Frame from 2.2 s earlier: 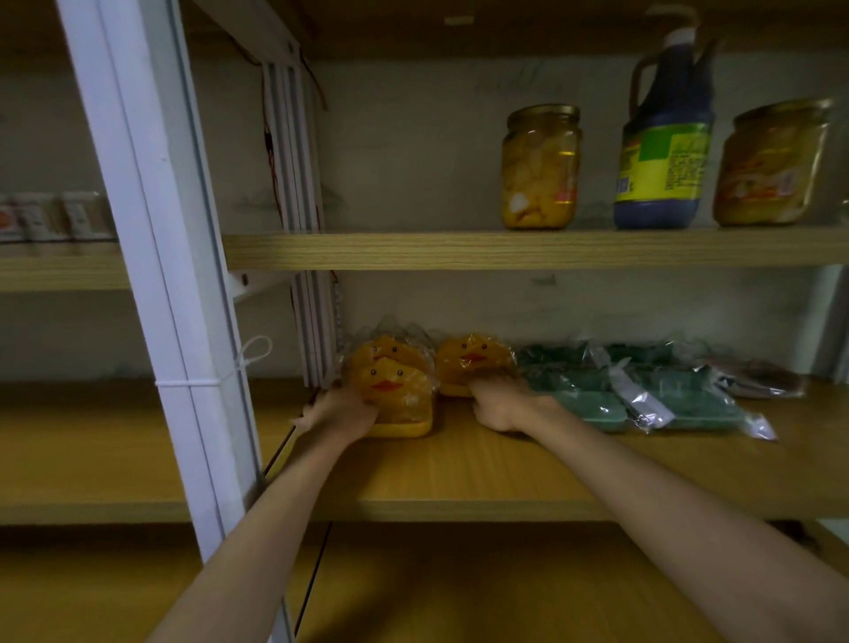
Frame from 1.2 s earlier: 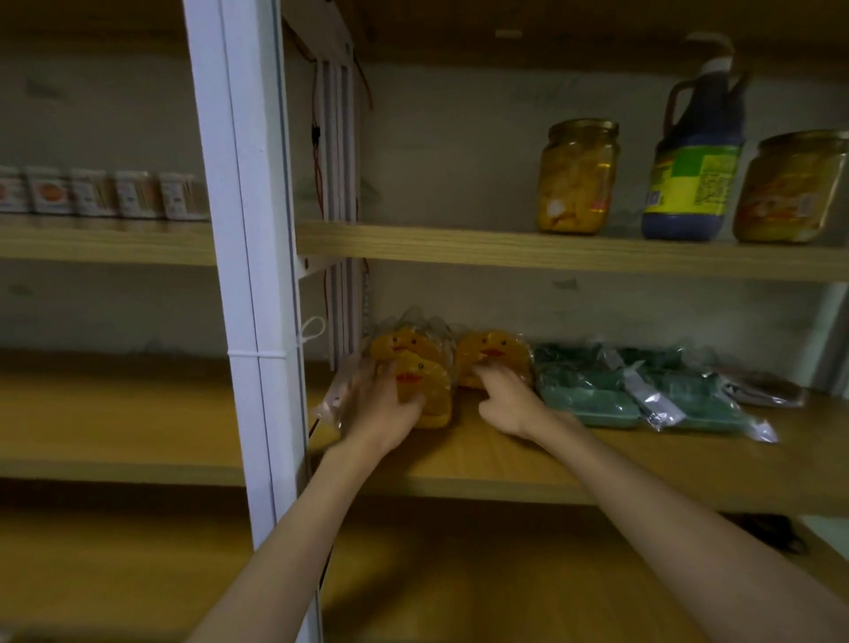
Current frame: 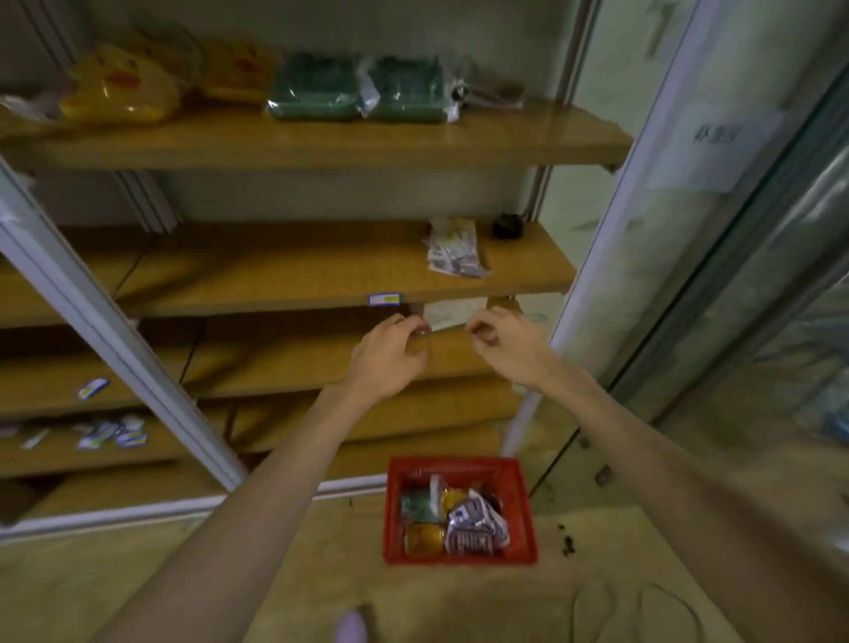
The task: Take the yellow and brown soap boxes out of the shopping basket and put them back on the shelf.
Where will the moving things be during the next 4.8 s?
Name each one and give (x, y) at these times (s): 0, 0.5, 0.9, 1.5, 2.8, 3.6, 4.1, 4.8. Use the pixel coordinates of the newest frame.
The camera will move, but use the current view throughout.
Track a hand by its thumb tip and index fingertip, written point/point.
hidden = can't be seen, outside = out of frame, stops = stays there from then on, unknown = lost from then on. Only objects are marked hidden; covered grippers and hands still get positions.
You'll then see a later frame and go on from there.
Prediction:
yellow duck soap box: (423, 538) (423, 538) (423, 538) (423, 538) (431, 533) (425, 496) (412, 438) (322, 281)
light brown soap box: (468, 542) (468, 542) (468, 542) (468, 542) (465, 543) (452, 513) (455, 448) (408, 287)
left hand: (429, 348)/(431, 328) (437, 441)/(433, 420) (423, 491)/(428, 478) (417, 539)/(416, 534) (428, 526)/(425, 512) (419, 494)/(413, 487) (406, 440)/(402, 433) (299, 279)/(299, 281)
right hand: (473, 339)/(464, 334) (483, 418)/(478, 412) (472, 484)/(469, 475) (462, 529)/(468, 517) (466, 534)/(465, 528) (461, 516)/(458, 502) (460, 448)/(461, 438) (420, 283)/(423, 278)

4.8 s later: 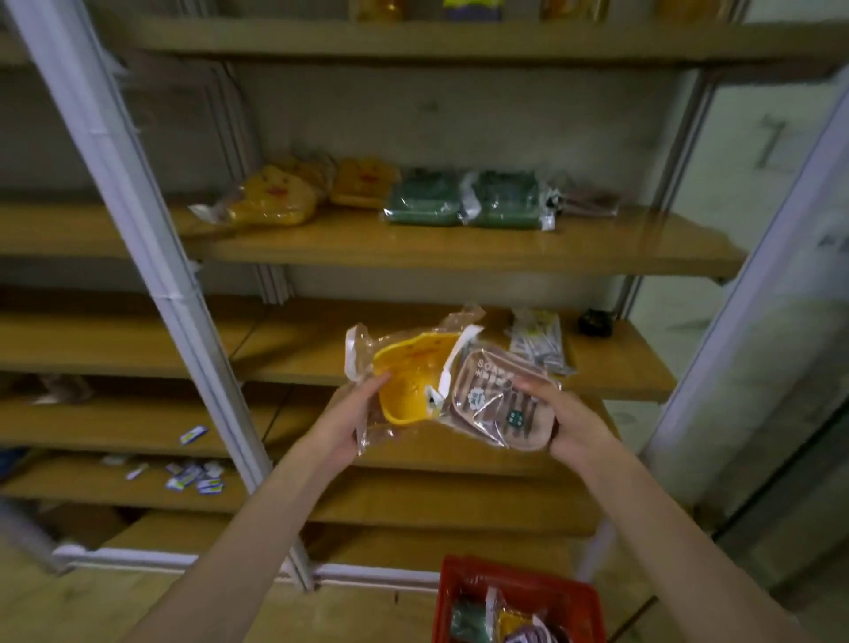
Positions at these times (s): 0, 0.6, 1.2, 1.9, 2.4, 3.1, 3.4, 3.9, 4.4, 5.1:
yellow duck soap box: (414, 377) (327, 213) (338, 203) (352, 199) (344, 202) stops
light brown soap box: (501, 399) (401, 193) (415, 171) (422, 174) (457, 184) (622, 201) (609, 212) (595, 217) (605, 212) (605, 212)
left hand: (393, 372)/(391, 371) (296, 203)/(284, 210) (312, 190)/(278, 161) (333, 215)/(349, 213) (393, 198)/(397, 178) (533, 198)/(532, 178) (526, 208)/(526, 191) (521, 210)/(522, 196) (530, 225)/(529, 209) (511, 368)/(515, 348)
right hand: (508, 387)/(509, 379) (430, 192)/(433, 186) (442, 166)/(445, 164) (444, 167)/(452, 172) (489, 174)/(487, 176) (640, 194)/(638, 194) (626, 198)/(628, 208) (617, 201)/(644, 211) (597, 213)/(594, 205) (553, 385)/(548, 373)

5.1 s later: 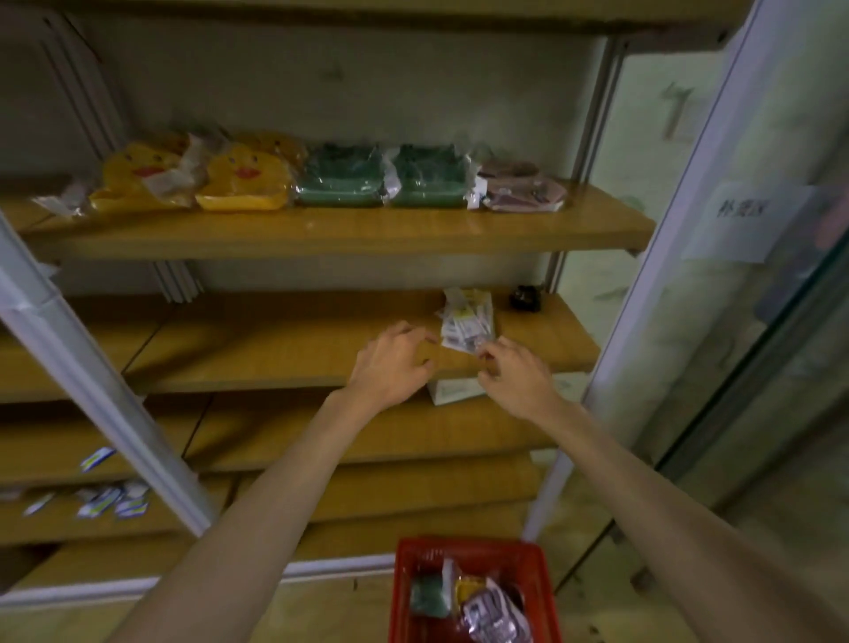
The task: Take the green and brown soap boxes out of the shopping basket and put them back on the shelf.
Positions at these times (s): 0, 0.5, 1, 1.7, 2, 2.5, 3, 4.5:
green soap box: (428, 595) (428, 595) (428, 595) (428, 595) (431, 598) (435, 597) (433, 590) (401, 442)
dark brown soap box: (484, 611) (484, 611) (484, 611) (484, 611) (482, 612) (481, 614) (484, 599) (508, 438)
left hand: (433, 359)/(438, 336) (448, 506)/(443, 489) (431, 588)/(430, 582) (435, 608)/(430, 614) (431, 599)/(428, 608) (436, 606)/(426, 601) (426, 597)/(419, 588) (371, 442)/(376, 441)
right hand: (479, 370)/(474, 358) (490, 520)/(487, 504) (489, 600)/(489, 591) (500, 626)/(500, 622) (498, 620)/(514, 613) (491, 625)/(495, 622) (495, 602)/(501, 605) (523, 434)/(513, 421)

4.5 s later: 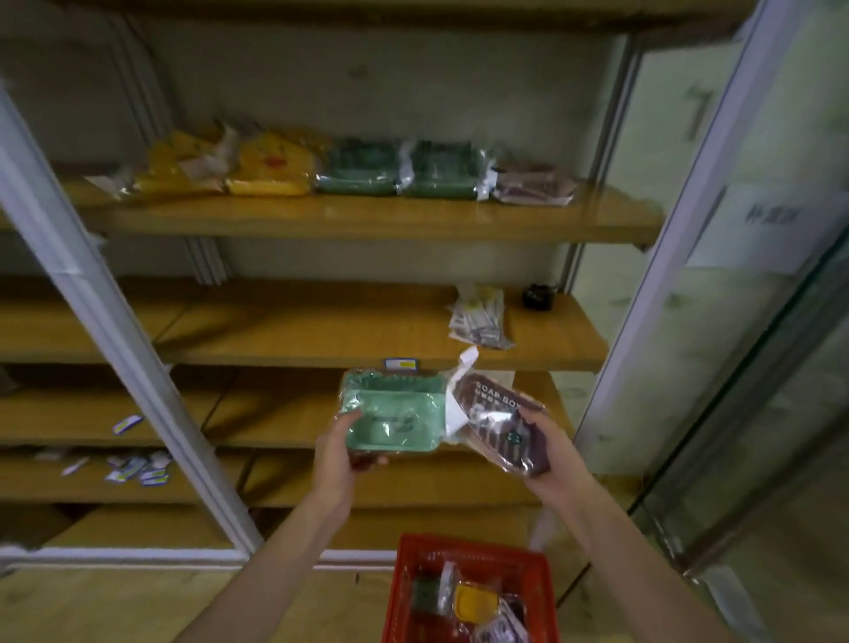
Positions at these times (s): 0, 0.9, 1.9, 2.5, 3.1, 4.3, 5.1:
green soap box: (393, 412) (323, 174) (354, 169) (356, 172) (356, 169) (345, 177) hidden
dark brown soap box: (501, 422) (465, 178) (579, 140) (587, 164) (579, 166) (574, 150) hidden
left hand: (366, 412)/(373, 414) (308, 183)/(312, 193) (367, 199)/(354, 191) (394, 197)/(380, 191) (407, 197)/(397, 189) (440, 250)/(444, 222) (449, 459)/(447, 436)
right hand: (514, 417)/(508, 407) (479, 169)/(490, 173) (602, 125)/(599, 134) (613, 157)/(633, 169) (586, 173)/(612, 177) (527, 230)/(525, 218) (509, 481)/(505, 470)

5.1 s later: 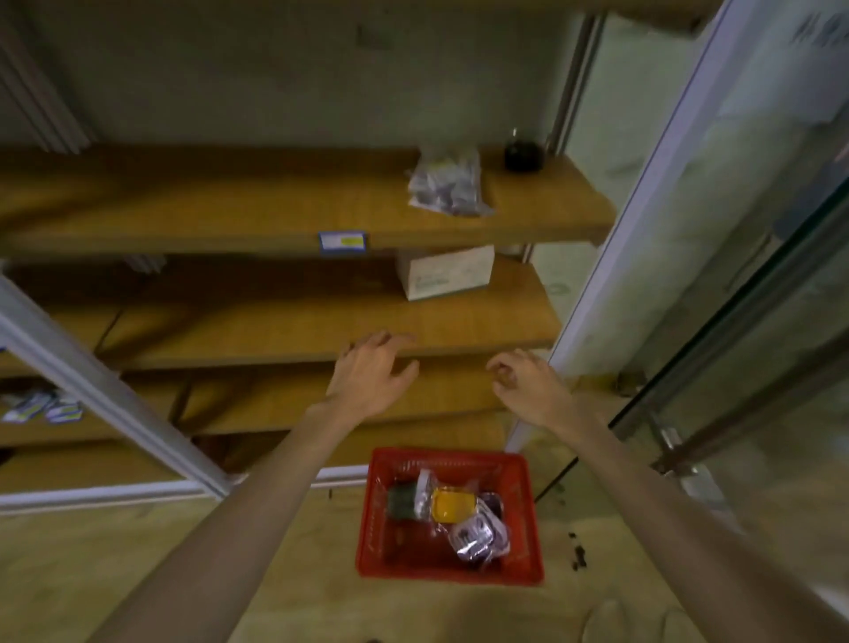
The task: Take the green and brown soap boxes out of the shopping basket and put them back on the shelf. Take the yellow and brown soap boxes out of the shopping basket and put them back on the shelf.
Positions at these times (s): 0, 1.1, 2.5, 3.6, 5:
yellow duck soap box: (452, 505) (452, 505) (427, 501) (389, 467) outside
light brown soap box: (471, 536) (471, 536) (451, 546) (438, 511) outside
left hand: (415, 360)/(412, 333) (420, 509)/(409, 507) (417, 510)/(412, 500) (373, 478)/(368, 468) outside
right hand: (492, 382)/(487, 369) (485, 532)/(480, 524) (464, 532)/(479, 527) (444, 502)/(461, 494) outside

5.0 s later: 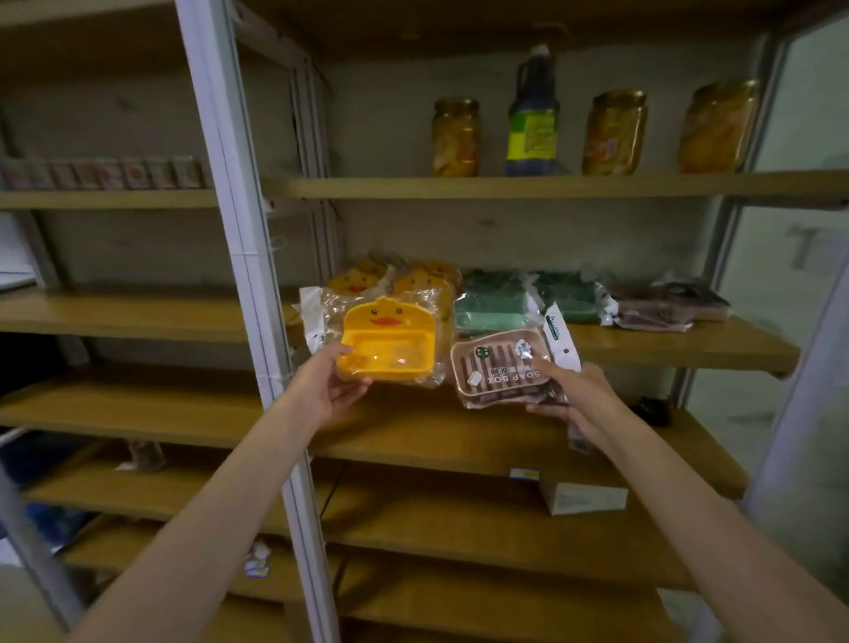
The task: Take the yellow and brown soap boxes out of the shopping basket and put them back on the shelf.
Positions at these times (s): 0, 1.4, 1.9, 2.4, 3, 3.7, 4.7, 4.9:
yellow duck soap box: (387, 341) (344, 310) stops
light brown soap box: (503, 366) (449, 316) (504, 320) (666, 319) (670, 330) (680, 331) stops
left hand: (357, 350)/(347, 357) (339, 328)/(345, 339) (433, 329)/(436, 332) (599, 297)/(595, 294) (600, 312)/(599, 309) (619, 321)/(618, 320) (645, 331)/(633, 344) (650, 327)/(627, 345)
right hand: (526, 363)/(541, 368) (475, 320)/(487, 317) (538, 325)/(542, 328) (698, 327)/(707, 324) (691, 343)/(704, 339) (708, 331)/(715, 335) (697, 340)/(696, 327) (693, 345)/(693, 320)

